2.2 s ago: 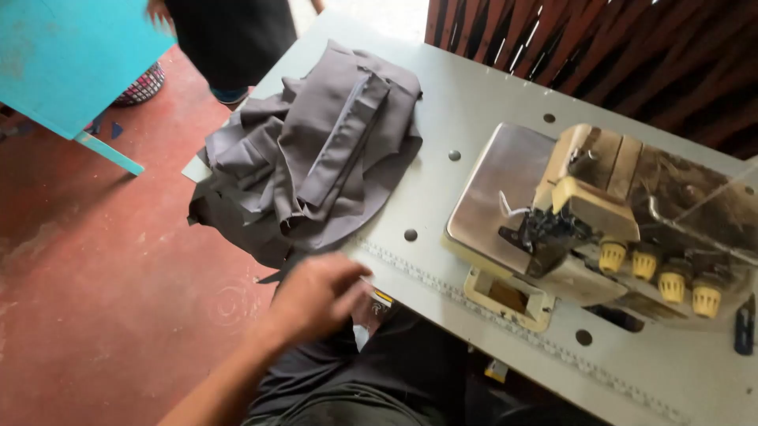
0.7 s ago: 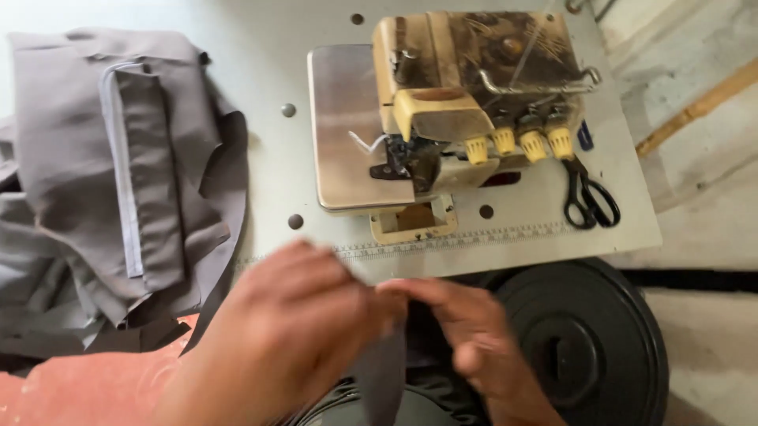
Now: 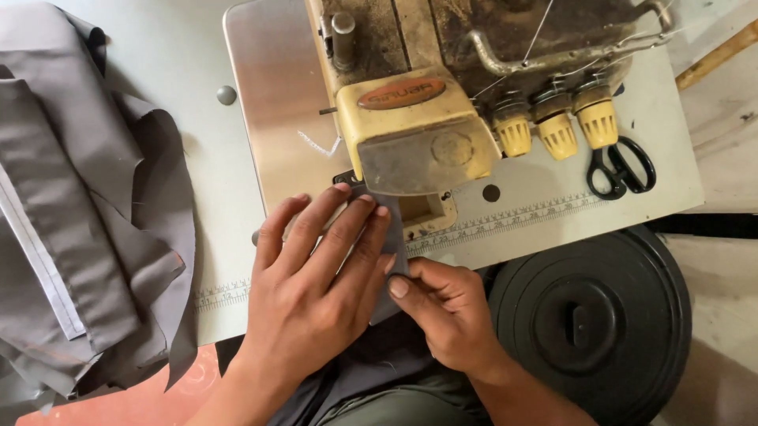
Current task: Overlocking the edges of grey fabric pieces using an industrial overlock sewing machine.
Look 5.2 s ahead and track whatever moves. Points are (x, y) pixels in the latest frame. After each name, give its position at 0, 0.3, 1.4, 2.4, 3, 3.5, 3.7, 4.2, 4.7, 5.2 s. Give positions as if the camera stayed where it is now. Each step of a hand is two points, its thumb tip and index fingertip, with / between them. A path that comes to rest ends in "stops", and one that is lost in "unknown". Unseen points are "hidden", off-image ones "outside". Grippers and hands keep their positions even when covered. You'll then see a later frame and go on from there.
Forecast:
grey fabric strip: (388, 254) (388, 250) (380, 259) (366, 222) (364, 202) (338, 147) (322, 111) (288, 55) (237, 100) (238, 109)
grey fabric strip: (65, 213) (65, 213) (65, 213) (65, 213) (65, 213) (65, 213) (65, 213) (65, 213) (65, 213) (79, 192)
left hand: (387, 249)/(383, 212) (378, 239)/(373, 202) (364, 241)/(364, 223) (314, 167)/(320, 153) (377, 239)/(348, 165) (374, 210)/(332, 105) (361, 184)/(312, 80) (294, 110)/(229, 67) (227, 133)/(199, 90) (118, 292)/(79, 297)
right hand: (393, 282)/(385, 293) (391, 274)/(391, 292) (392, 317)/(385, 319) (395, 307)/(389, 303) (393, 266)/(384, 271) (384, 208)/(394, 249) (396, 221)/(399, 263) (368, 279)/(388, 299) (358, 281)/(385, 301) (358, 280)/(380, 296)

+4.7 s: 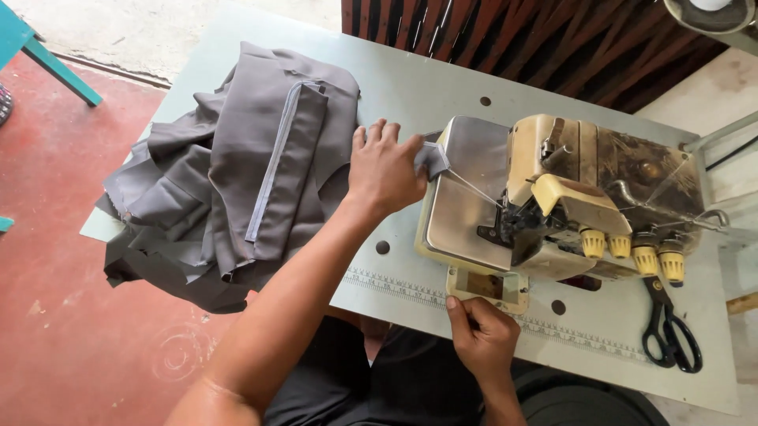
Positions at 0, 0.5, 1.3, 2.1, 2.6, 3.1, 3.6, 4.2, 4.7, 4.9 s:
grey fabric strip: (290, 172) (301, 160) (470, 339) (494, 299) (496, 291) (498, 297) (495, 280) (490, 264) (494, 273) (493, 260)
left hand: (422, 169)/(420, 142) (284, 227)/(266, 216) (472, 300)/(484, 278) (464, 283)/(505, 269) (469, 297)/(507, 258) (477, 298)/(507, 256) (484, 279)/(505, 240) (487, 224)/(504, 192) (510, 263)/(508, 238) (507, 243)/(504, 220)
right hand: (452, 299)/(462, 326) (455, 297)/(460, 320) (460, 345)/(463, 349) (493, 310)/(483, 299) (496, 305)/(490, 319) (502, 305)/(496, 323) (495, 304)/(489, 310) (494, 291)/(493, 288) (487, 327)/(485, 320) (487, 314)/(486, 309)

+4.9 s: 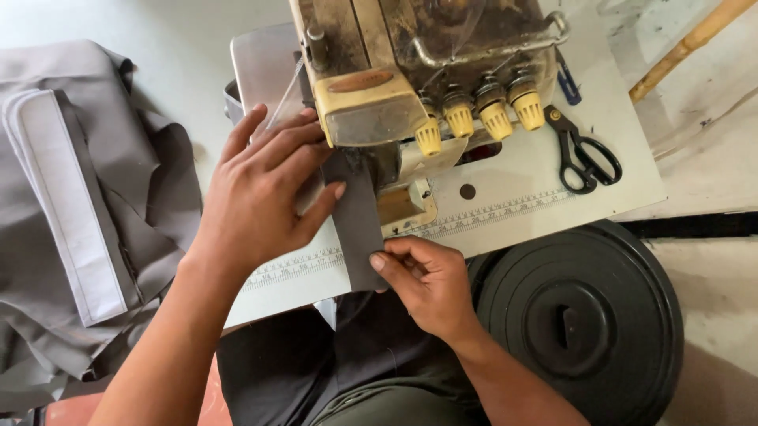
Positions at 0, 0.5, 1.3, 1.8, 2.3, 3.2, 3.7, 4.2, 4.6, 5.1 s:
grey fabric strip: (353, 201) (352, 190) (317, 138) (299, 91) (282, 54) (221, 92) stops
grey fabric band with white lining: (66, 207) (66, 207) (66, 207) (66, 207) (66, 207) (84, 192) (90, 243) (272, 344) (384, 292) (378, 278)
left hand: (342, 183)/(329, 155) (362, 224)/(344, 183) (352, 191)/(326, 120) (333, 150)/(301, 67) (238, 73)/(227, 71) (129, 275)/(74, 290) outside (247, 364)/(265, 343) (338, 254)/(359, 212) (344, 235)/(351, 193)
right hand: (376, 260)/(377, 253) (383, 255)/(380, 253) (367, 185)/(380, 223) (389, 231)/(419, 259) (371, 243)/(396, 269) (327, 279)/(350, 297) (275, 362)/(283, 352) (273, 378)/(266, 334) (377, 251)/(358, 273) (370, 244)/(351, 267)

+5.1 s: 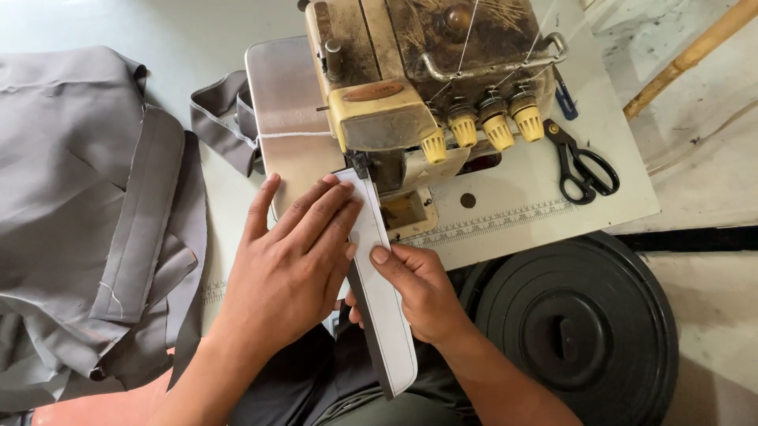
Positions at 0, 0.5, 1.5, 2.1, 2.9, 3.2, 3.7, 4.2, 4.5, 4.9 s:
grey fabric band with white lining: (381, 284) (365, 250) (351, 175) (332, 126) (299, 111) (267, 102) (269, 96) (258, 127) (250, 123) (243, 128)
left hand: (351, 241)/(358, 202) (357, 233)/(366, 212) (367, 236)/(358, 244) (359, 197)/(356, 199) (360, 193)/(358, 178) (380, 200)/(358, 168) (366, 214)/(359, 167) (371, 221)/(360, 175) (370, 224)/(361, 178) (373, 220)/(348, 163)
right hand: (374, 251)/(354, 274) (374, 254)/(357, 278) (376, 243)/(353, 257) (445, 207)/(434, 208) (461, 201)/(456, 202) (461, 203)/(458, 201) (467, 205)/(462, 204) (466, 204)/(463, 205) (462, 211)/(463, 199) (460, 205)/(459, 201)

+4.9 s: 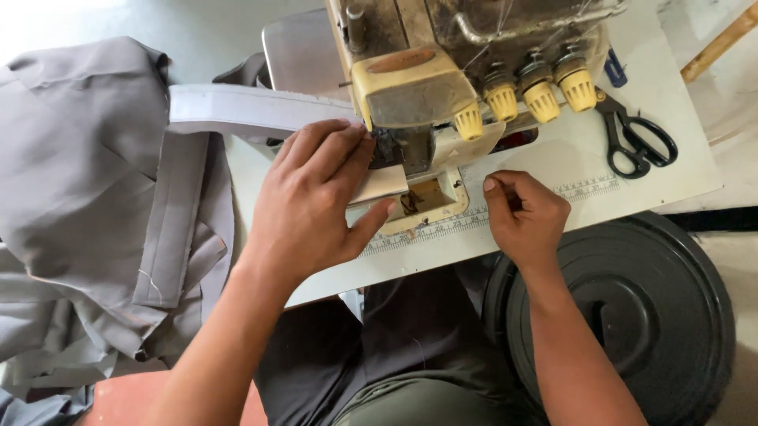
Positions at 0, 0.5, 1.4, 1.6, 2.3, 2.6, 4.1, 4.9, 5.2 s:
grey fabric band with white lining: (261, 110) (288, 104) (252, 157) stops
grey fabric band with rounded end: (173, 213) (173, 213) (173, 213) (166, 202) (37, 378) (307, 229) (351, 176) (375, 181) (374, 187)
left hand: (397, 201)/(370, 141) (274, 114)/(265, 68) (189, 227)/(143, 198) (169, 235)/(136, 199) outside/(44, 395) (233, 244)/(252, 226) (363, 224)/(380, 172) (376, 172)/(385, 168) (375, 164)/(384, 161)
right hand: (491, 184)/(489, 179) (495, 184)/(491, 182) (486, 188)/(486, 183) (483, 192)/(486, 183) (360, 341)/(341, 322) (369, 236)/(348, 253) (378, 231)/(367, 240) (346, 246)/(332, 237) (347, 241)/(336, 239)

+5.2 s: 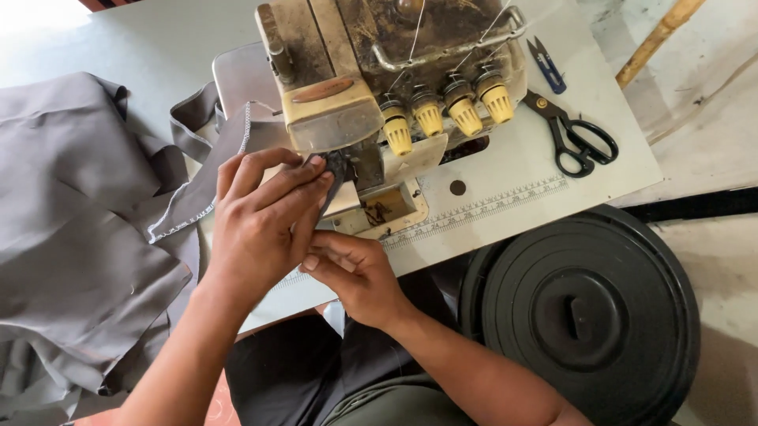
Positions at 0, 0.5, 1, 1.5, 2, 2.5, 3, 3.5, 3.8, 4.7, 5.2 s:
grey fabric band with rounded end: (322, 207) (322, 228) (301, 256) (317, 255) (348, 259) (348, 236) (333, 206) (321, 176) (305, 146) (271, 75) (170, 146)
black scissors: (571, 135) (571, 135) (571, 135) (571, 135) (571, 135) (571, 135) (571, 135) (571, 135) (571, 135) (540, 111) (562, 118)
left hand: (323, 185)/(332, 181) (323, 184)/(333, 174) (325, 191)/(328, 190) (327, 188)/(333, 185) (332, 180)/(337, 176) (322, 198)/(320, 159) (308, 164)/(305, 117) (292, 110)/(280, 60) (280, 76)/(276, 29) outside/(189, 7) (102, 198)/(101, 124)
right hand: (305, 259)/(295, 259) (312, 258)/(311, 264) (317, 251)/(318, 260) (332, 247)/(332, 258) (348, 244)/(357, 261) (359, 256)/(371, 276) (358, 255)/(364, 267) (355, 245)/(353, 253) (346, 219)/(346, 235) (523, 116)/(541, 98) (571, 139)/(566, 108)

